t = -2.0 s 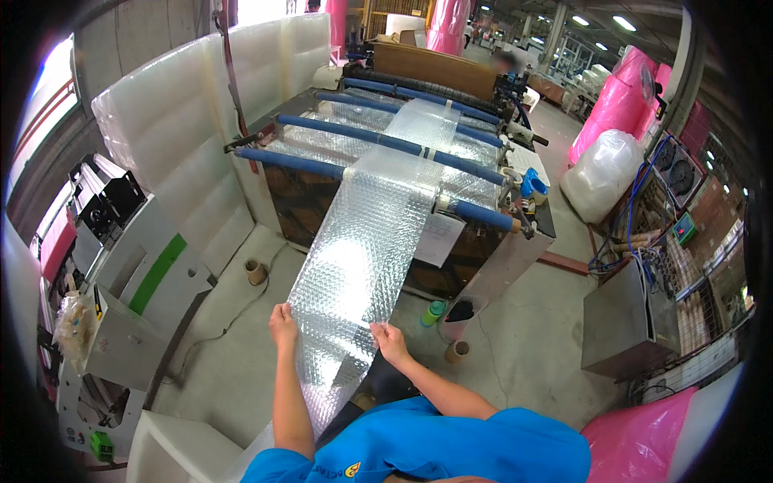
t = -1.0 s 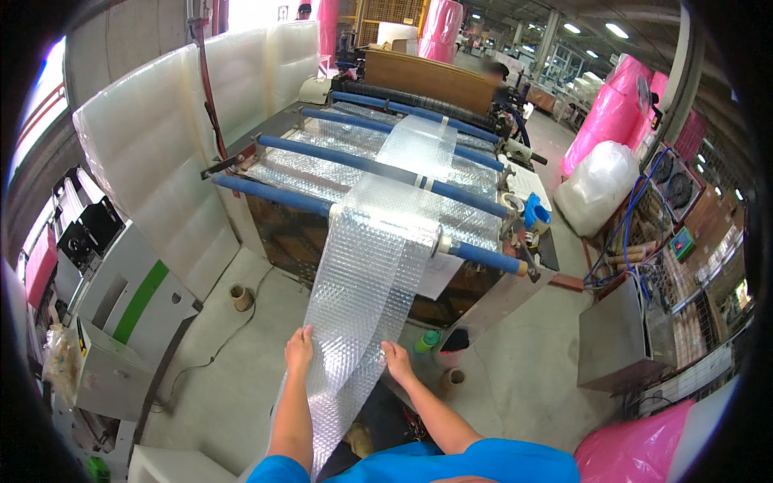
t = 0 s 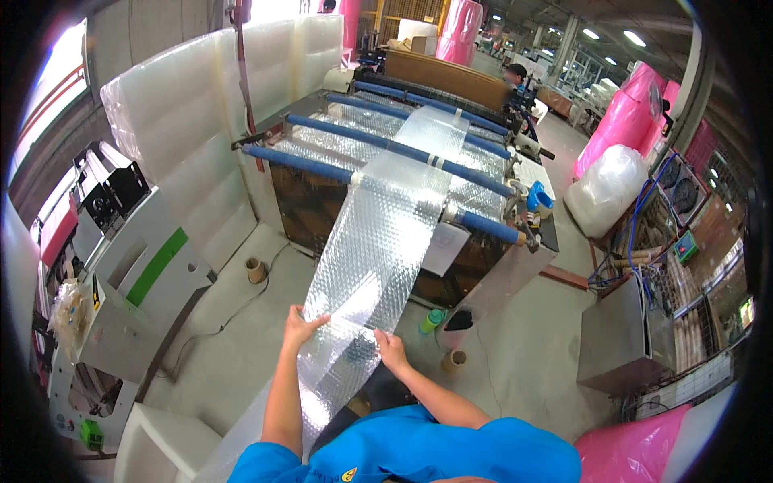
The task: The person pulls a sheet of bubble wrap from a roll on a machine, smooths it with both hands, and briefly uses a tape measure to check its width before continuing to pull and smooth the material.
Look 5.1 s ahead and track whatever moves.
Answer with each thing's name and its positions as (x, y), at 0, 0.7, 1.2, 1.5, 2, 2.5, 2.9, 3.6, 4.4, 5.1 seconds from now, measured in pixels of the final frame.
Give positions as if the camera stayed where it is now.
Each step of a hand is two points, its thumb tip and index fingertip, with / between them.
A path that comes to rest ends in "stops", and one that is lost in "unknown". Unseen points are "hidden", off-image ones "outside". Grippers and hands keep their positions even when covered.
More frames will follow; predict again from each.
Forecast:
clear bubble wrap sheet: (360, 272) (359, 271) (369, 263) (371, 260) (372, 263) (374, 258) (366, 266) (365, 271) (371, 264) (376, 259)
left hand: (328, 320)/(300, 311) (309, 310)/(296, 306) (328, 316)/(312, 312) (331, 315)/(314, 313) (339, 290)/(326, 286) (359, 249)/(332, 243) (326, 323)/(302, 318) (313, 317)/(300, 317) (322, 319)/(308, 319) (341, 272)/(327, 270)
right hand: (375, 332)/(376, 340) (372, 333)/(376, 346) (376, 328)/(376, 336) (378, 329)/(379, 338) (388, 304)/(386, 309) (409, 256)/(406, 262) (373, 334)/(374, 342) (377, 335)/(379, 347) (377, 334)/(379, 343) (399, 281)/(396, 288)

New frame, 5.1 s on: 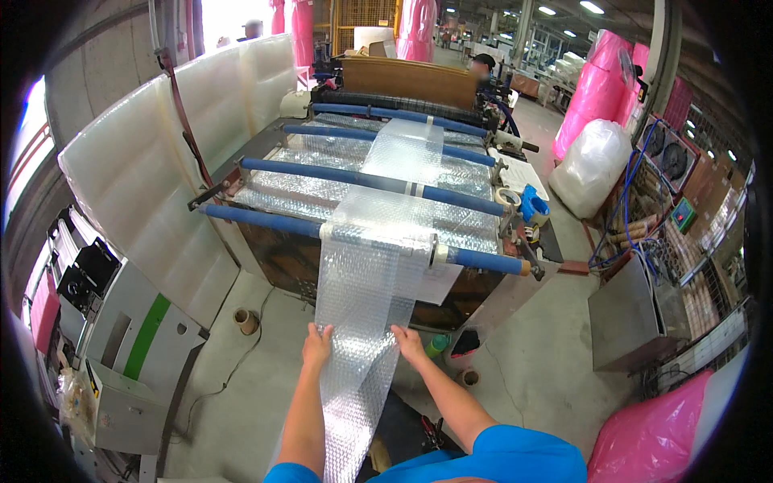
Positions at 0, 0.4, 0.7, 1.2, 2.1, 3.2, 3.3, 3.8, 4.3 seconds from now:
clear bubble wrap sheet: (365, 308) (366, 303) (362, 312) (333, 357) (339, 323) (363, 303) (358, 306) (342, 345) (345, 341)
left hand: (330, 328)/(316, 327) (336, 292)/(317, 292) (329, 374)/(305, 369) (259, 376)/(261, 387) (310, 379)/(288, 380) (333, 289)/(308, 288) (330, 303)/(303, 299) (291, 402)/(273, 404) (284, 392)/(286, 404)
right hand: (393, 328)/(392, 334) (405, 291)/(401, 298) (378, 370)/(377, 376) (363, 407)/(362, 416) (364, 389)/(364, 389) (396, 298)/(395, 310) (392, 305)/(390, 317) (371, 394)/(370, 404) (377, 392)/(377, 397)

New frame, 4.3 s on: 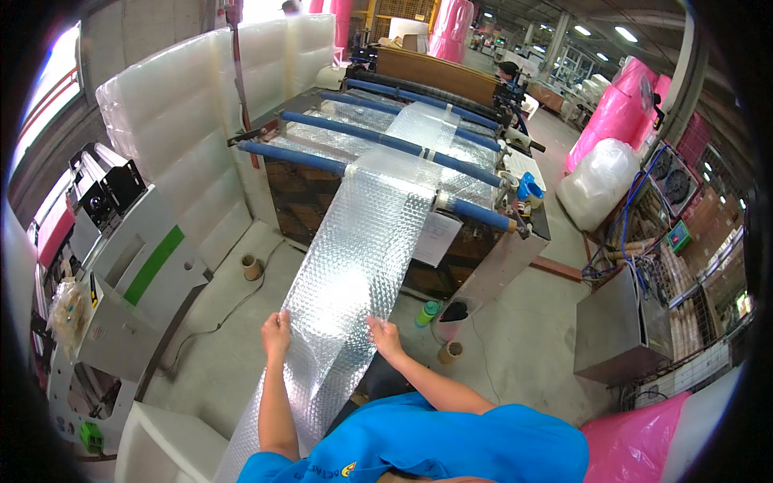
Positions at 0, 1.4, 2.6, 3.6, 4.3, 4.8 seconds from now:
clear bubble wrap sheet: (348, 268) (362, 257) (343, 269) (361, 255) (361, 254) (367, 244)
left hand: (284, 309)/(283, 323) (323, 302)/(304, 299) (291, 315)/(278, 310) (304, 313)/(296, 320) (317, 297)/(307, 302) (336, 232)/(324, 235)
right hand: (369, 319)/(367, 328) (379, 296)/(379, 306) (360, 334)/(362, 348) (369, 328)/(370, 338) (376, 315)/(374, 327) (400, 248)/(397, 253)

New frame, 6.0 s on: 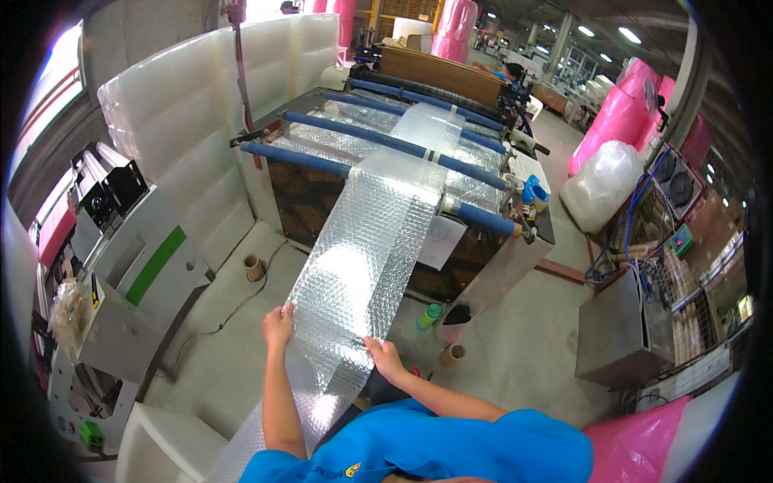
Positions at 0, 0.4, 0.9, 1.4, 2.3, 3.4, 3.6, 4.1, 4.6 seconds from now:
clear bubble wrap sheet: (350, 268) (363, 255) (368, 257) (372, 256) (351, 262) (365, 260) (368, 257) (368, 255) (373, 251)
left hand: (290, 305)/(287, 315) (307, 309)/(301, 317) (312, 312)/(305, 320) (324, 274)/(317, 282) (299, 303)/(284, 300) (327, 317)/(304, 312) (327, 316)/(306, 312) (329, 307)/(310, 302) (352, 239)/(333, 234)
right hand: (367, 340)/(367, 353) (370, 332)/(371, 342) (374, 332)/(374, 342) (388, 296)/(385, 307) (366, 331)/(364, 340) (376, 330)/(377, 343) (376, 329)/(378, 343) (377, 320)/(375, 332) (405, 256)/(404, 261)

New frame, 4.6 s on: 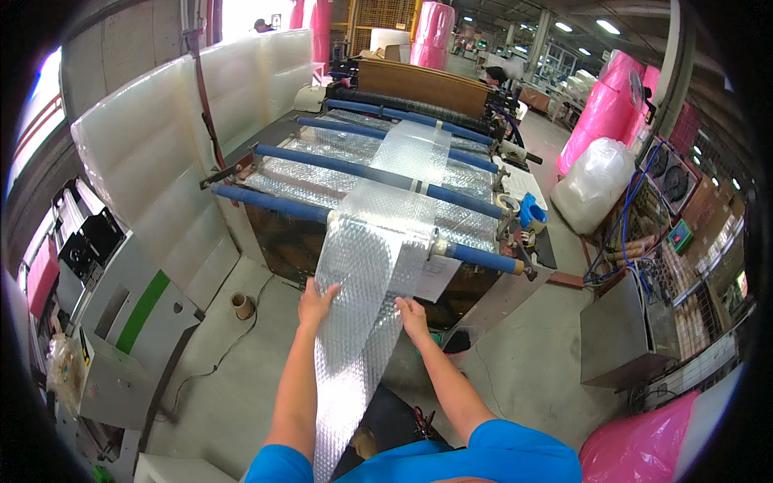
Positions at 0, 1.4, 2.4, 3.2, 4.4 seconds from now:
clear bubble wrap sheet: (362, 297) (348, 312) (361, 300) (364, 296) (355, 308)
left hand: (338, 287)/(318, 281) (311, 360)/(299, 360) (321, 349)/(307, 350) (345, 309)/(316, 297) (321, 370)/(296, 362)
right hand: (398, 301)/(397, 304) (374, 375)/(376, 379) (377, 368)/(378, 375) (396, 304)/(394, 309) (376, 370)/(380, 377)

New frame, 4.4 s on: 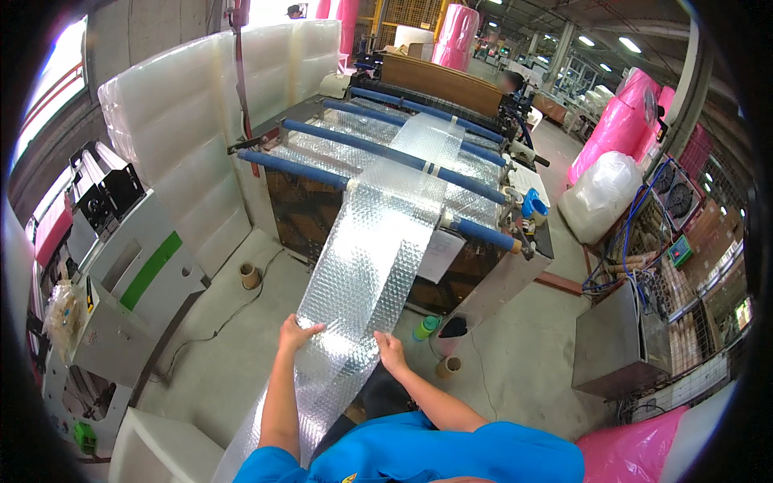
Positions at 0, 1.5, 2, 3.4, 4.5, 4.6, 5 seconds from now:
clear bubble wrap sheet: (362, 273) (371, 257) (363, 279) (363, 274) (375, 259) (372, 259) (348, 281)
left hand: (323, 329)/(300, 321) (356, 248)/(332, 242) (325, 319)/(300, 319) (303, 316)/(299, 325) (338, 242)/(324, 246) (337, 259)/(318, 257) (306, 318)/(287, 311)
right hand: (377, 334)/(379, 343) (409, 256)/(406, 264) (372, 342)/(372, 348) (375, 347)/(377, 357) (413, 258)/(408, 264) (409, 259)/(404, 268) (367, 346)/(366, 359)

